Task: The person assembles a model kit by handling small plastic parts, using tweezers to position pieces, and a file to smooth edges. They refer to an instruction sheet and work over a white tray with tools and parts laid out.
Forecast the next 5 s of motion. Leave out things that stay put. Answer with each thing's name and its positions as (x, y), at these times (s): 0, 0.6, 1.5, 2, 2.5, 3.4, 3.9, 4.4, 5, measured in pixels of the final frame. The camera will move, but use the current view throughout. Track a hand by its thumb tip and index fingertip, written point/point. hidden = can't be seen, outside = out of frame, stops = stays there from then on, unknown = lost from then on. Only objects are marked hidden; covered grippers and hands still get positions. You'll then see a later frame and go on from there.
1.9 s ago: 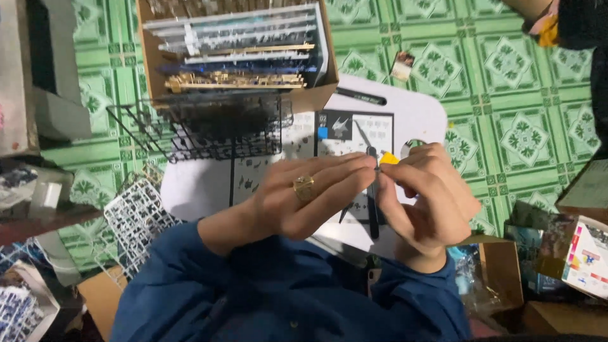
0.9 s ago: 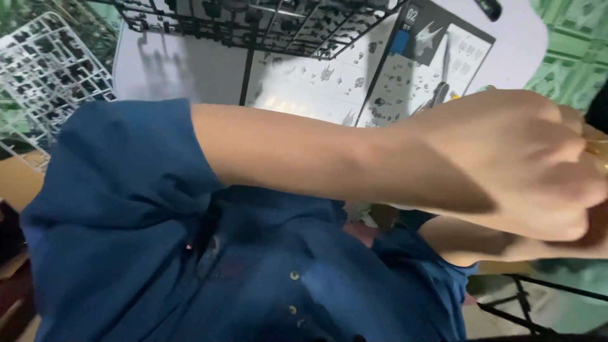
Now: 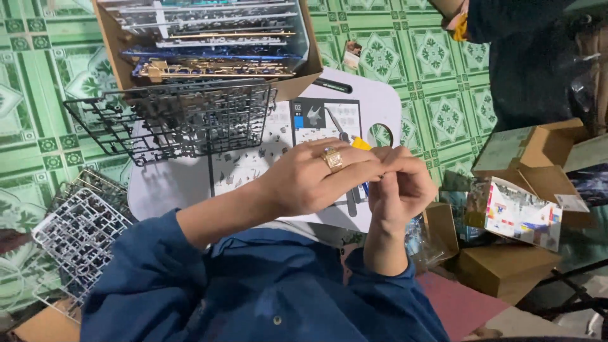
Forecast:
white lap table: (271, 152) (271, 152) (271, 152) (271, 152) (271, 152) (262, 154) (258, 141) (284, 127) (286, 130)
tiny dark plastic part: (382, 175) (366, 174) (360, 184) (356, 196) (302, 214) (118, 157) (121, 125) (162, 71) (117, 64)
left hand: (372, 169)/(386, 167) (356, 174)/(365, 170) (352, 182)/(363, 185) (346, 191)/(357, 203) (294, 219)/(291, 215) (114, 170)/(111, 163) (115, 134)/(117, 127) (158, 81)/(158, 76) (114, 70)/(114, 59)
right hand: (385, 169)/(377, 166) (365, 177)/(366, 174) (355, 187)/(351, 184) (350, 195)/(345, 198) (326, 211)/(320, 209) (396, 167)/(390, 179) (395, 177)/(387, 182) (399, 182)/(390, 186) (392, 180)/(383, 180)

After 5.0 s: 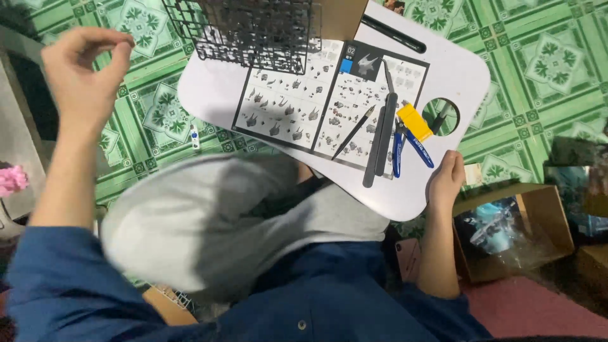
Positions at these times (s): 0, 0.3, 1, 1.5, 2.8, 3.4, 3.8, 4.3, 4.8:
white lap table: (333, 103) (346, 102) (325, 131) (316, 114) (310, 104) stops
tiny dark plastic part: (130, 43) (265, 57) (279, 73) (292, 89) (309, 132) (276, 136) (287, 138) (282, 125) (287, 127)
thick gray sanding stick with white edge: (379, 140) (379, 140) (379, 140) (379, 140) (379, 140) (368, 126) (376, 120) (381, 121) (368, 120)
left hand: (129, 50)/(126, 39) (251, 70)/(259, 55) (299, 82)/(300, 77) (279, 95)/(286, 90) (300, 135)/(303, 127) (276, 139)/(275, 131) (288, 140)/(286, 134) (280, 127)/(281, 121) (288, 131)/(287, 125)
right hand: (451, 153)/(440, 154) (447, 157)/(437, 155) (444, 143)/(436, 158) (437, 157)/(433, 157) (311, 134)/(313, 133) (351, 143)/(361, 133) (366, 138)/(374, 125) (384, 147)/(388, 123) (376, 144)/(383, 128)

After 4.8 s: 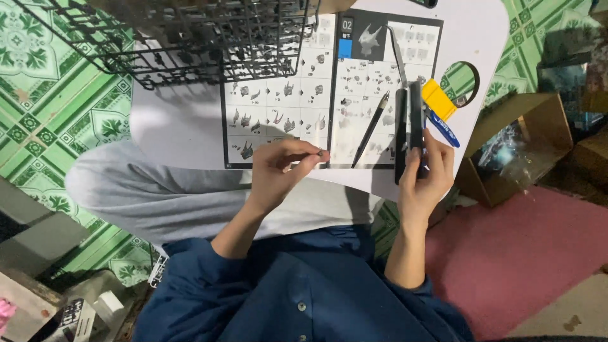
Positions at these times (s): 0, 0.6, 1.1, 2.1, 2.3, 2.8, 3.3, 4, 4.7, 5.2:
tiny dark plastic part: (321, 154) (324, 154) (335, 159) (340, 156) (338, 157) (326, 153) (325, 152) (325, 156) (324, 160) (324, 163)
thin gray sanding stick with pink edge: (401, 135) (401, 140) (399, 127) (357, 169) (348, 167) (340, 163) (337, 161) (338, 165) (338, 170) (338, 172)
thick gray sanding stick with white edge: (416, 127) (388, 126) stops
left hand: (322, 158)/(320, 151) (323, 159)/(322, 152) (331, 166)/(329, 161) (334, 159)/(334, 156) (330, 160)/(335, 158) (316, 150)/(325, 154) (318, 152)/(321, 151) (321, 157)/(319, 156) (319, 161)/(318, 159) (317, 163)/(318, 162)
right hand: (422, 146)/(430, 126) (397, 149)/(411, 133) (396, 145)/(405, 125) (360, 177)/(362, 139) (349, 182)/(352, 147) (342, 179)/(344, 145) (339, 182)/(340, 147) (336, 180)/(340, 145) (339, 185)/(338, 153) (338, 189)/(336, 158)

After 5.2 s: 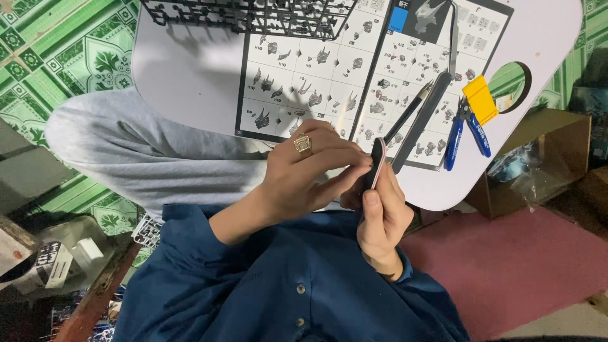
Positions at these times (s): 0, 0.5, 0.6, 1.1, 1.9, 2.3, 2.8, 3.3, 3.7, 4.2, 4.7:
tiny dark plastic part: (371, 163) (367, 164) (365, 161) (353, 163) (371, 156) (373, 153) (374, 157) (351, 147) (357, 157) (353, 167) (370, 163)
thin gray sanding stick with pink edge: (374, 171) (370, 170) (367, 168) (347, 168) (361, 162) (362, 157) (358, 162) (445, 150) (435, 132) (441, 142) (441, 142)
thick gray sanding stick with white edge: (420, 122) (420, 122) (420, 122) (420, 122) (420, 122) (420, 122) (420, 122) (420, 122) (420, 122) (472, 116) (386, 166)
left hand: (362, 161)/(365, 162) (359, 157)/(361, 163) (356, 157)/(359, 163) (350, 157)/(349, 163) (372, 148)/(371, 153) (370, 147)/(373, 151) (372, 151)/(375, 155) (347, 147)/(350, 144) (355, 159)/(354, 155) (349, 171)/(347, 166) (367, 157)/(367, 161)
right hand: (371, 190)/(376, 156) (372, 187)/(377, 152) (370, 187)/(374, 153) (360, 183)/(353, 155) (380, 178)/(375, 147) (377, 172)/(375, 145) (375, 173)/(374, 150) (441, 156)/(460, 131) (409, 140)/(430, 120) (462, 151)/(486, 115) (381, 194)/(387, 156)

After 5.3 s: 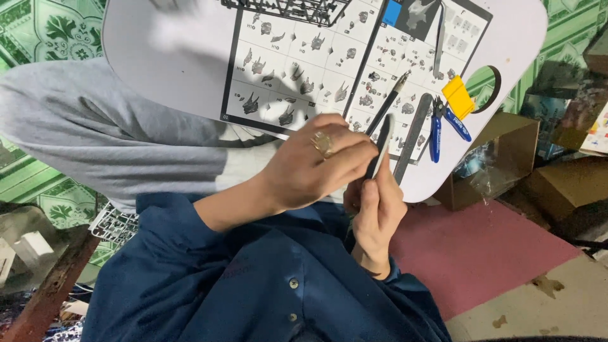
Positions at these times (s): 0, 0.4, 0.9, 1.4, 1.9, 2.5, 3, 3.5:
tiny dark plastic part: (376, 155) (383, 161) (384, 179) (358, 171) (366, 165) (387, 151) (375, 140) (337, 134)
thick gray sanding stick with white edge: (379, 157) (383, 158) (398, 187) (360, 178) (368, 172) (381, 161) (406, 134) (409, 97)
left hand: (368, 148)/(372, 150) (376, 156)/(378, 162) (377, 180)/(377, 180) (356, 172)/(357, 170) (367, 168)/(366, 163) (386, 155)/(388, 150) (368, 143)/(374, 137) (330, 141)/(333, 131)
right hand: (376, 183)/(383, 145) (386, 189)/(387, 151) (391, 206)/(407, 169) (361, 192)/(362, 172) (372, 188)/(370, 167) (387, 174)/(378, 161) (403, 146)/(406, 121) (372, 110)/(377, 94)

